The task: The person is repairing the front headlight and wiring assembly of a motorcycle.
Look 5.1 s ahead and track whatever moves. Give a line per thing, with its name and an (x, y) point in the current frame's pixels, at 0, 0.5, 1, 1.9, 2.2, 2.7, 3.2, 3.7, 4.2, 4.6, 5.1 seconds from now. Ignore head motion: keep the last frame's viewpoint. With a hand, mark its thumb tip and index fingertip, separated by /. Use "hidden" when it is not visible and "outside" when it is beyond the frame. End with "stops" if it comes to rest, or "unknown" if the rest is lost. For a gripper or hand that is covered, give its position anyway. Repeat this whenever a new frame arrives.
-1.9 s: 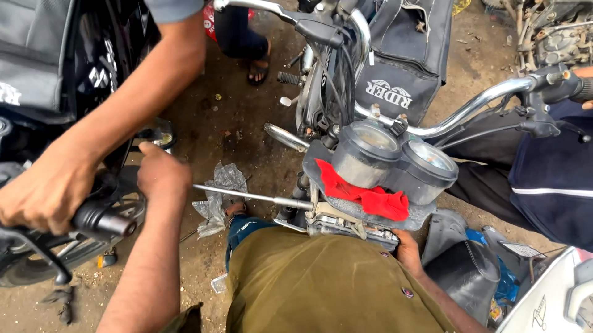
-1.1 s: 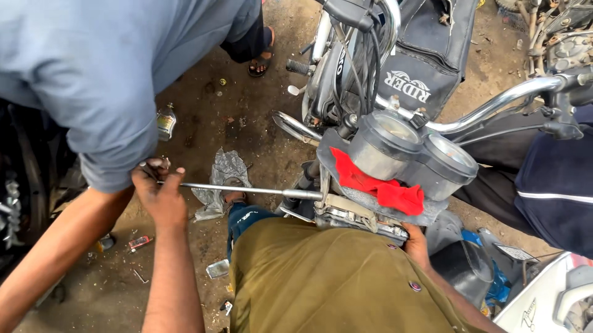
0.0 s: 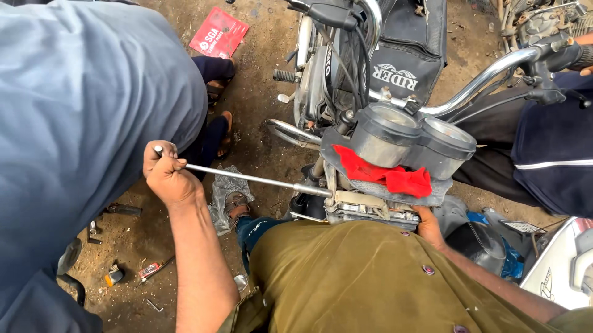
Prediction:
steel T-handle socket wrench: (243, 177) (226, 189) (193, 184) (196, 245) (228, 268) (283, 309) (319, 296) (327, 276) stops
motorcycle headlight and handlebar assembly: (372, 211) (364, 216) (364, 222) (342, 221) (342, 221) (342, 221) (342, 221) (355, 220) (357, 234) (352, 237) (345, 238)
thin front number plate: (308, 217) (308, 217) (308, 217) (308, 217) (308, 217) (308, 217) (308, 217) (292, 201) (346, 242) (344, 253) (335, 250)
left hand: (178, 161)/(168, 158) (161, 152)/(161, 179) (233, 174)/(207, 186) (234, 248)/(229, 246) unknown
right hand: (413, 203)/(398, 201) (405, 211)/(389, 208) (405, 213)/(383, 212) (450, 238)/(452, 231) (385, 331)/(381, 308) outside outside (379, 283)/(388, 266) (361, 261)/(362, 249) (356, 261)/(357, 254) (355, 262)/(355, 257)

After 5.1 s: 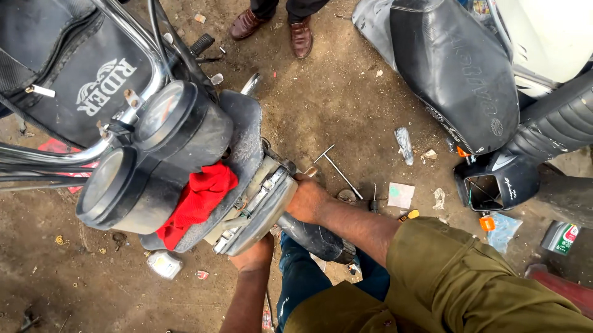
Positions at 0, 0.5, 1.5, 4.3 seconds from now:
black headlight cowl with orange indicators: (498, 181) (498, 181) (498, 181) (458, 176)
motorcycle headlight and handlebar assembly: (256, 209) (257, 212) (257, 200) (208, 186)
thin front number plate: (308, 174) (307, 176) (311, 169) (293, 156)
left hand: (263, 224)/(256, 212) (261, 222)/(256, 210) (267, 222)/(260, 213) (306, 281)/(305, 267)
right hand: (288, 204)/(287, 199) (286, 206)/(285, 200) (289, 205)/(283, 198) (486, 233)/(476, 220)

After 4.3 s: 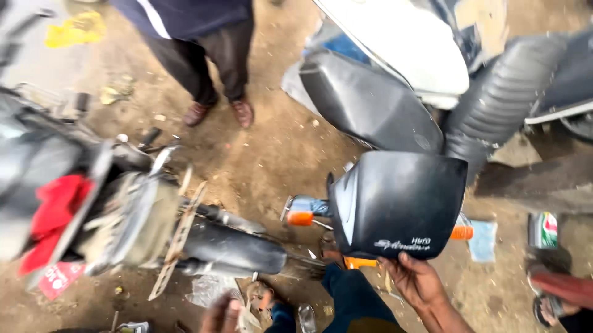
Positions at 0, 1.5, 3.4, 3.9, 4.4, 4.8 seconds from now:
black headlight cowl with orange indicators: (397, 205) hidden hidden hidden outside outside
motorcycle headlight and handlebar assembly: (139, 224) (139, 224) (172, 217) (179, 213) (127, 223) (127, 223)
right hand: (405, 254)/(398, 242) (300, 237)/(278, 225) (256, 284)/(243, 229) (255, 246)/(231, 240) (232, 209)/(227, 192) (163, 215)/(159, 202)

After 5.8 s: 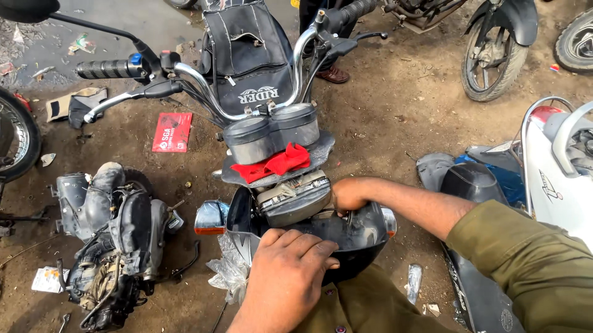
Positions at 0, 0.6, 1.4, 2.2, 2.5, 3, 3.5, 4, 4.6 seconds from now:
black headlight cowl with orange indicators: (306, 236) (309, 236) (312, 250) (315, 247) (321, 243) (306, 248) (295, 253) (303, 250) (322, 239)
left hand: (336, 267)/(334, 250) (336, 279)/(334, 266) (326, 284)/(308, 279) (326, 285)/(310, 281) (305, 283)/(295, 272) (295, 293)/(289, 284) (309, 245)/(304, 226) (353, 204)/(350, 172) (336, 201)/(332, 187)
right hand: (341, 214)/(341, 208) (336, 213)/(337, 206) (336, 228)/(327, 227) (324, 245)/(317, 239) (335, 224)/(331, 223) (339, 176)/(332, 169) (332, 187)/(322, 183) (359, 164)/(347, 163) (347, 190)/(339, 188)

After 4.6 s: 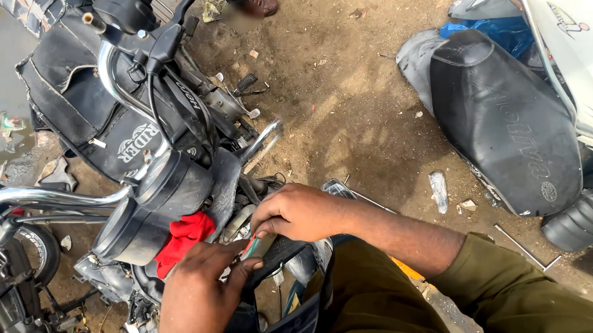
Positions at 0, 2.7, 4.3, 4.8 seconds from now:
right hand: (262, 235)/(255, 233) (278, 197)/(278, 200) (278, 189)/(273, 195) (274, 193)/(271, 186)

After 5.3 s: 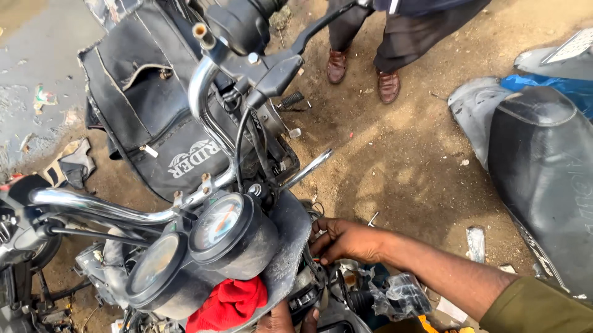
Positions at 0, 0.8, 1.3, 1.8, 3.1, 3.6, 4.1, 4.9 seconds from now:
motorcycle headlight and handlebar assembly: hidden (277, 305) (279, 320) (281, 312) (282, 303) (285, 301) (286, 294) (284, 304)
right hand: (320, 259)/(305, 235) (311, 257)/(304, 250) (308, 249)/(305, 238) (310, 246)/(302, 239) (308, 278)/(297, 278) (301, 267)/(298, 261) (308, 272)/(303, 261) (304, 269)/(297, 251)

